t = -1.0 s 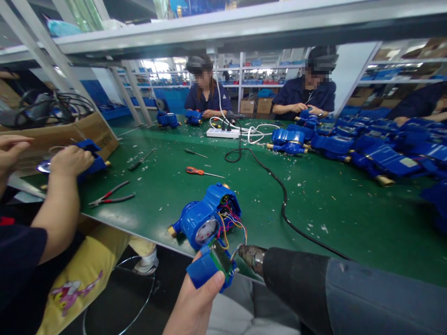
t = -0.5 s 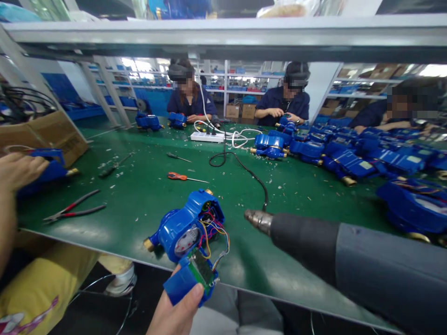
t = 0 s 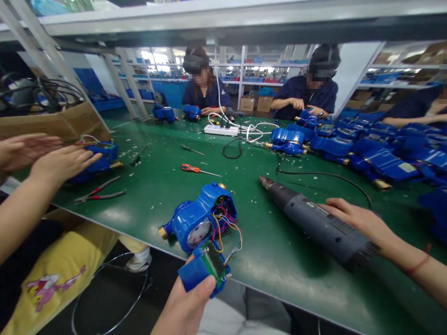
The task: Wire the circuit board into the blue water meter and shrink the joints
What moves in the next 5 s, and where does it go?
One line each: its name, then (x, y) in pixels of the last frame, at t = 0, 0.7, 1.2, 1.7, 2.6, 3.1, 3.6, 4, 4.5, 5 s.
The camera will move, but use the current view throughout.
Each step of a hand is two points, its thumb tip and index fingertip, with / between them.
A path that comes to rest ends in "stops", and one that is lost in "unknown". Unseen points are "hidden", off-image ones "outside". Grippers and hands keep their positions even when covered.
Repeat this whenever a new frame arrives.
grey and black heat gun: (320, 225) (308, 215) stops
green circuit board in blue cover: (206, 268) (206, 265) (209, 266) (211, 268) (223, 264) (232, 266) (231, 268) (230, 270) (233, 274) (231, 268)
right hand: (328, 210)/(311, 207) (240, 249)/(234, 249) unknown

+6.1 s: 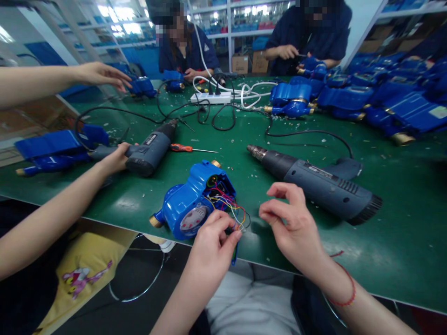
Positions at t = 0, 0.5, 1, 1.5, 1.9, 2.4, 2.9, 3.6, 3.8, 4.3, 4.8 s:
left hand: (240, 231)/(239, 239) (241, 225)/(240, 235) (238, 222)/(238, 234) (236, 219)/(235, 230) (227, 216)/(236, 226) (231, 226)/(233, 231) (235, 222)/(237, 228) (229, 224)/(237, 227) (225, 222)/(231, 230) (226, 222)/(230, 231) (220, 222)/(222, 240)
right hand: (265, 212)/(259, 222) (246, 225)/(243, 230) (244, 229)/(243, 236) (255, 215)/(250, 226) (237, 226)/(239, 222) (231, 218)/(236, 223) (233, 214)/(238, 221) (239, 219)/(244, 228) (240, 216)/(243, 226) (230, 227)/(231, 233) (233, 228)/(233, 231)

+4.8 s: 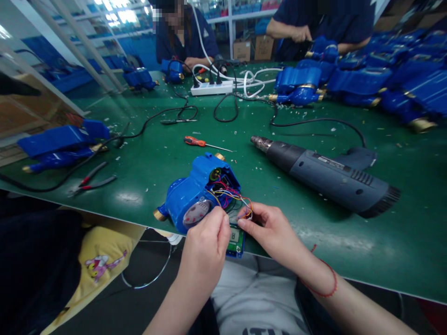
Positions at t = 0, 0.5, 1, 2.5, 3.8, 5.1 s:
left hand: (224, 216)/(227, 233) (232, 217)/(240, 219) (240, 221)/(243, 224) (238, 220)/(243, 223) (239, 225)/(243, 225) (239, 220)/(238, 227)
right hand: (238, 222)/(238, 225) (240, 218)/(239, 220) (240, 208)/(247, 216) (240, 205)/(249, 218) (239, 209)/(246, 217) (241, 220)/(246, 228)

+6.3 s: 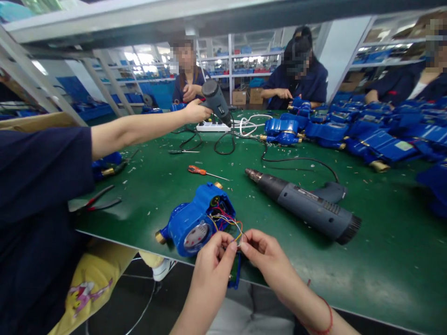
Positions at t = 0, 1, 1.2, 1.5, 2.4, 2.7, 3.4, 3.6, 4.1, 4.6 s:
left hand: (236, 241)/(235, 249) (232, 241)/(231, 247) (231, 240)/(230, 246) (232, 238)/(230, 245) (231, 238)/(229, 244) (231, 239)/(229, 246) (235, 251)/(232, 249) (236, 248)/(236, 248) (235, 246)/(237, 248) (238, 250)/(236, 250)
right hand: (238, 243)/(243, 251) (237, 247)/(241, 250) (243, 235)/(246, 239) (245, 223)/(250, 228) (242, 232)/(242, 237) (240, 235)/(244, 245) (239, 234)/(242, 244) (237, 234)/(240, 243) (240, 228)/(248, 239) (243, 228)/(250, 237)

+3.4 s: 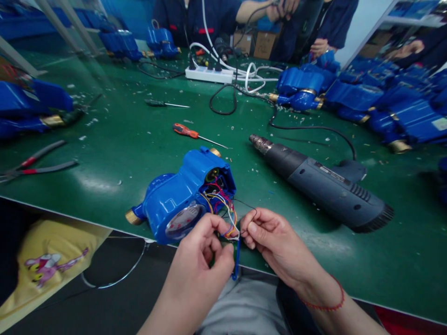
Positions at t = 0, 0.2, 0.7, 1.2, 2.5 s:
green circuit board in blue cover: (232, 259) (230, 266) (227, 269) (231, 266) (231, 260)
left hand: (235, 240)/(231, 237) (235, 235)/(236, 233) (235, 234)/(236, 232) (239, 239)/(236, 237) (233, 225)/(229, 229)
right hand: (244, 223)/(244, 231) (241, 222)/(242, 230) (246, 214)/(252, 226) (247, 212)/(254, 221) (407, 158)/(383, 143)

